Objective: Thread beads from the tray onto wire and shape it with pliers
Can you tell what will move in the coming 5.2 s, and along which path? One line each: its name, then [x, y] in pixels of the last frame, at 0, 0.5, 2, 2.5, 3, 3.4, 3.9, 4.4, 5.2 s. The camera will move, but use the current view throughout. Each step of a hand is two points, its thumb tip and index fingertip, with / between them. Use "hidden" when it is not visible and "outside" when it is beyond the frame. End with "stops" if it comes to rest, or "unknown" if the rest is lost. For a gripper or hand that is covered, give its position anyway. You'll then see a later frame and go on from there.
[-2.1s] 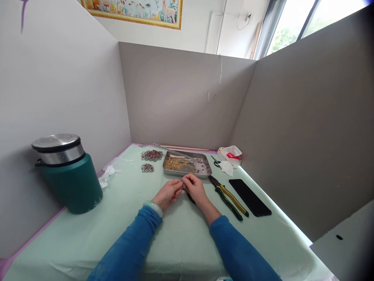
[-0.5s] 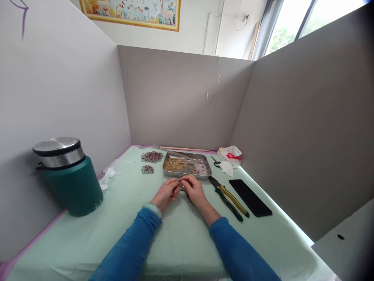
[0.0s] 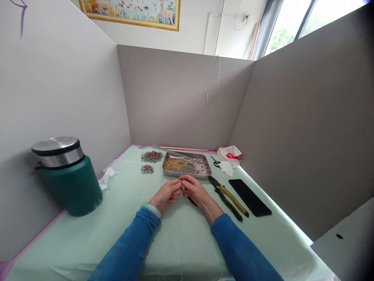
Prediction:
left hand: [183, 183]/[180, 189] [183, 184]/[181, 190] [183, 181]/[181, 189] [183, 179]/[181, 184] [181, 177]/[184, 179] [180, 176]/[183, 176] [179, 177]/[180, 176] [178, 178]/[177, 179] [180, 179]/[180, 177]

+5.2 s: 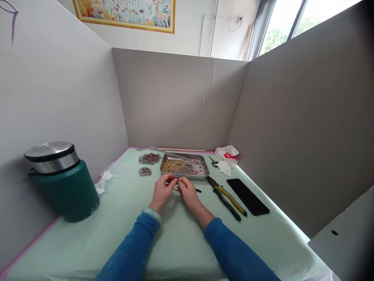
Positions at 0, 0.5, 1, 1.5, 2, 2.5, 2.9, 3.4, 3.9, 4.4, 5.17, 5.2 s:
left hand: [178, 180]/[177, 179] [176, 180]/[177, 182] [174, 180]/[175, 184] [178, 179]/[178, 178] [175, 179]/[177, 180] [178, 181]/[177, 184] [180, 185]/[182, 187] [179, 185]/[180, 188] [179, 183]/[177, 186] [177, 185]/[181, 187] stops
right hand: [178, 181]/[177, 185] [179, 183]/[177, 185] [178, 180]/[177, 185] [179, 180]/[179, 185] [174, 185]/[174, 194] [181, 180]/[178, 180] [181, 179]/[181, 182] stops

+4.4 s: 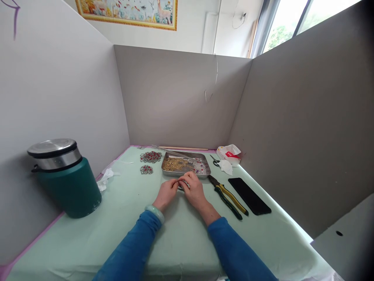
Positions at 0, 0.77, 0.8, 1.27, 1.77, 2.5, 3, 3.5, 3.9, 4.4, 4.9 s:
left hand: [178, 184]/[182, 186] [179, 182]/[182, 187] [179, 182]/[182, 187] [181, 180]/[181, 181] [177, 176]/[177, 175] [179, 177]/[179, 175] [179, 178]/[180, 177] [178, 179]/[179, 180] [176, 179]/[177, 182] [176, 180]/[177, 184] [177, 177]/[179, 178]
right hand: [182, 181]/[178, 181] [182, 180]/[181, 182] [182, 180]/[181, 181] [184, 177]/[182, 175] [178, 181]/[178, 178] [180, 180]/[177, 181] [181, 180]/[177, 183] [180, 181]/[177, 186] [179, 181]/[179, 187] [178, 185]/[180, 190] [179, 180]/[178, 186]

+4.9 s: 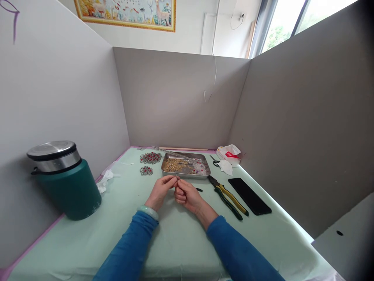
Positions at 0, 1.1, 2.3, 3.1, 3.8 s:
left hand: [177, 178]/[179, 179] [175, 177]/[175, 184] [176, 178]/[177, 181] [176, 179]/[177, 182] [172, 180]/[170, 181]
right hand: [178, 180]/[177, 187] [175, 184]/[174, 189] [173, 185]/[171, 190] [172, 186]/[170, 191] [190, 179]/[188, 181]

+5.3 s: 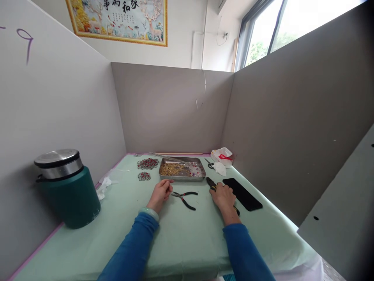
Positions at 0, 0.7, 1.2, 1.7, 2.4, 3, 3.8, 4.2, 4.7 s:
thin wire with beads: [172, 181] [169, 179] [165, 176] [165, 177] [165, 177] [166, 178] [166, 182] stops
yellow and green cutting pliers: [221, 194] [204, 185] [177, 193] [174, 197] [174, 197] [175, 197] [174, 200] stops
left hand: [171, 181]/[173, 182] [170, 179]/[170, 181] [165, 176]/[166, 179] unknown
right hand: [212, 189]/[217, 186] [205, 176]/[197, 176] [174, 191]/[171, 189] [175, 195]/[168, 191] [174, 196]/[171, 191] [175, 197]/[171, 191] [173, 201]/[169, 196] [174, 204]/[167, 196] [173, 205]/[167, 196]

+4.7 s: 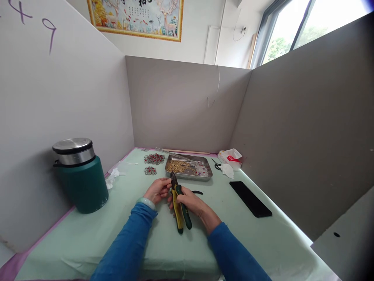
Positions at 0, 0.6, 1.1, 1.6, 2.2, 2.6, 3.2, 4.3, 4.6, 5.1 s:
thin wire with beads: [171, 180] [173, 176] [173, 175] [170, 173] [168, 173] [168, 173] [171, 172] [170, 174] stops
yellow and green cutting pliers: [179, 199] [181, 196] [179, 196] [180, 197] [180, 196] [183, 193] [183, 195] [183, 199] stops
left hand: [173, 179]/[169, 183] [174, 178]/[173, 176] [173, 176]/[172, 176] [170, 173]/[168, 177] [169, 172]/[167, 174] [168, 175]/[167, 173] [171, 174]/[171, 172] [169, 176]/[171, 175] [166, 176]/[168, 175] [166, 176]/[168, 176]
right hand: [178, 202]/[173, 192] [177, 198]/[175, 192] [176, 197]/[174, 189] [177, 197]/[173, 189] [175, 190]/[173, 186] [180, 193]/[174, 187] [180, 197]/[176, 190] [179, 199]/[177, 193] stops

